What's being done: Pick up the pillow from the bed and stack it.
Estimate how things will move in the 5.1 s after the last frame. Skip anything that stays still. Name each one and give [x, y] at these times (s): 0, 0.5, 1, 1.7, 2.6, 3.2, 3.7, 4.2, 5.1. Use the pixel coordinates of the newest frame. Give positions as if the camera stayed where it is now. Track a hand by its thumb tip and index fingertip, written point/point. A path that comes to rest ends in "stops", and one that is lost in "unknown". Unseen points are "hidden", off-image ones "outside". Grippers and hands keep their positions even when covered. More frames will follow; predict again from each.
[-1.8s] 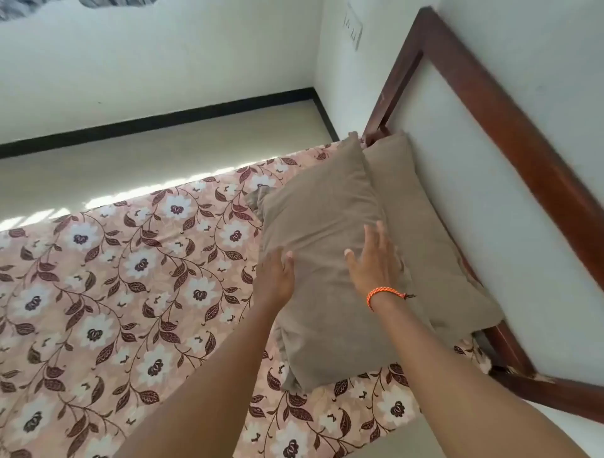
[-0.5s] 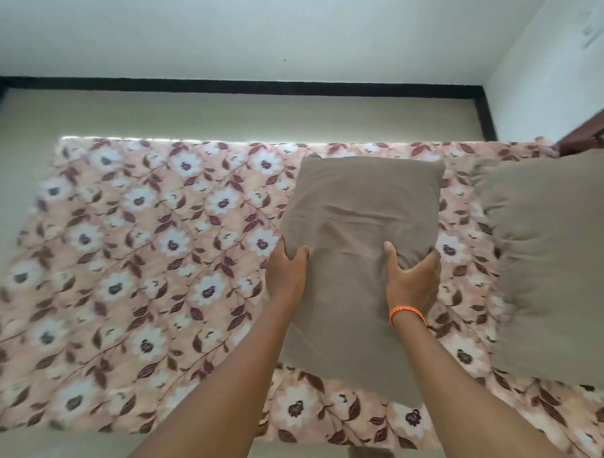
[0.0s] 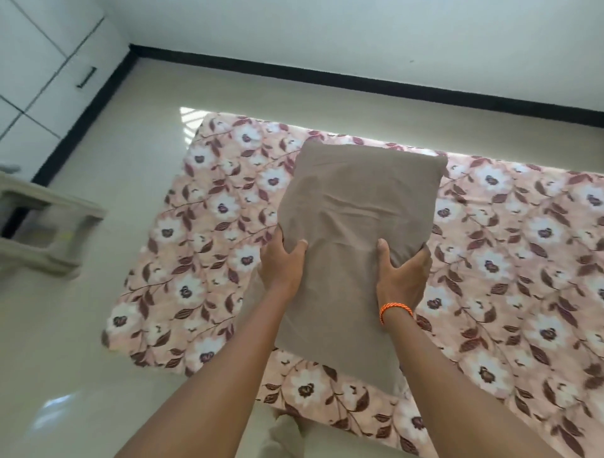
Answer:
dark taupe pillow: [344, 260] [285, 242] [256, 241] stops
light taupe pillow: outside outside outside outside outside outside [459, 253] [341, 232] [266, 232]
left hand: [304, 238]/[285, 224] [227, 225]/[216, 210] [309, 232]/[298, 211] outside outside outside [468, 227]/[448, 206] [313, 217]/[296, 196] [253, 229]/[242, 205]
right hand: [384, 238]/[421, 245] [284, 233]/[320, 214] [330, 239]/[342, 220] outside outside outside [527, 245]/[527, 261] [384, 222]/[386, 236] [284, 229]/[307, 210]

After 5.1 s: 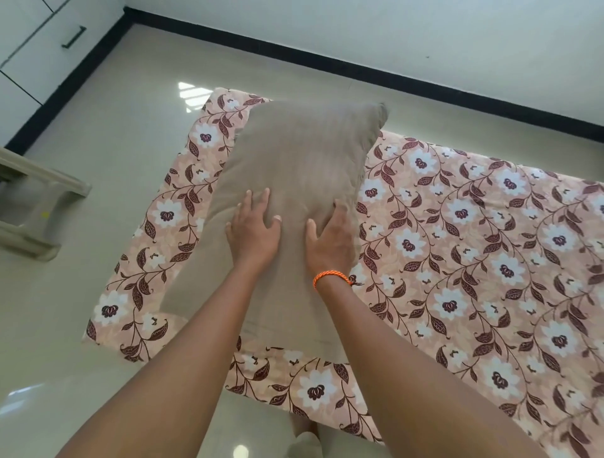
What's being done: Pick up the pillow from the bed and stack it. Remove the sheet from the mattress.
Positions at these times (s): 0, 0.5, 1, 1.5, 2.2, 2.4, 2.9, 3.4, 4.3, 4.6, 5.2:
pink floral bedsheet: [415, 269] [415, 269] [415, 269] [415, 269] [415, 269] outside outside outside outside outside [418, 263]
left hand: [276, 216]/[264, 189] [331, 248]/[335, 228] [498, 338]/[503, 324] outside outside outside outside outside outside outside outside
right hand: [314, 219]/[340, 200] [372, 246]/[376, 232] [544, 342]/[544, 326] outside outside outside outside outside outside outside outside

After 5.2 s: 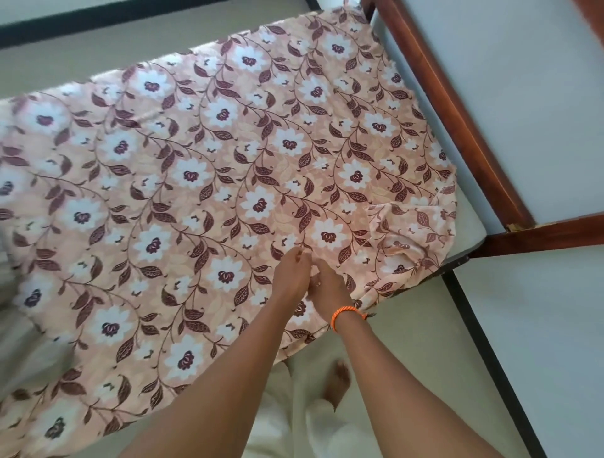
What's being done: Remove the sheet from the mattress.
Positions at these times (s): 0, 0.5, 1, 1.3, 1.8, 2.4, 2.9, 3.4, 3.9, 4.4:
pink floral bedsheet: [208, 208] [208, 208] [208, 208] [208, 208] [208, 208] outside outside outside outside outside
left hand: [308, 249]/[313, 256] [284, 351]/[293, 344] outside outside outside outside outside outside outside outside
right hand: [311, 281]/[303, 269] [345, 383]/[338, 386] outside outside outside outside outside outside outside outside

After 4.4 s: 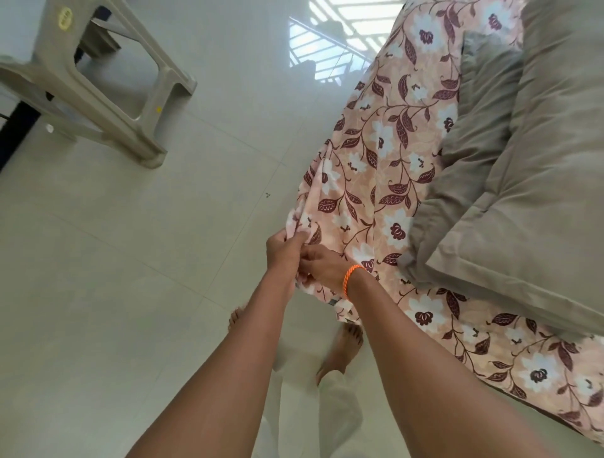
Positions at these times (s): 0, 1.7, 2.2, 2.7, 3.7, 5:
pink floral bedsheet: [377, 189] hidden hidden [384, 206] [535, 351] [535, 351]

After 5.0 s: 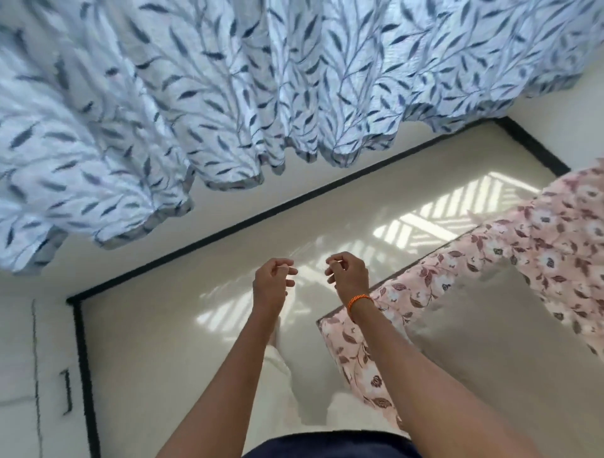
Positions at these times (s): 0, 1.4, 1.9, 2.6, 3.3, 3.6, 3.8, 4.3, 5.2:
pink floral bedsheet: [510, 250] [510, 250] [510, 250] [510, 250] outside outside outside outside outside
left hand: [282, 270]/[293, 266] [588, 114]/[596, 118] outside outside outside outside outside outside outside
right hand: [332, 263]/[327, 265] outside outside outside outside outside outside outside outside

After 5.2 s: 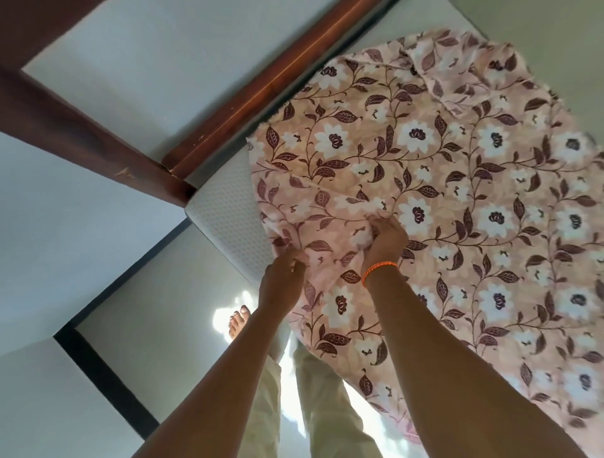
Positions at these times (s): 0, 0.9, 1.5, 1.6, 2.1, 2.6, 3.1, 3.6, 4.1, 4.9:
pink floral bedsheet: [453, 217] [455, 232] [448, 279] [448, 279] [448, 279] [448, 279] outside outside outside outside
left hand: [300, 259]/[308, 256] [326, 341]/[324, 324] outside outside outside outside outside outside outside outside
right hand: [363, 220]/[367, 216] [403, 301]/[397, 298] outside outside outside outside outside outside outside outside

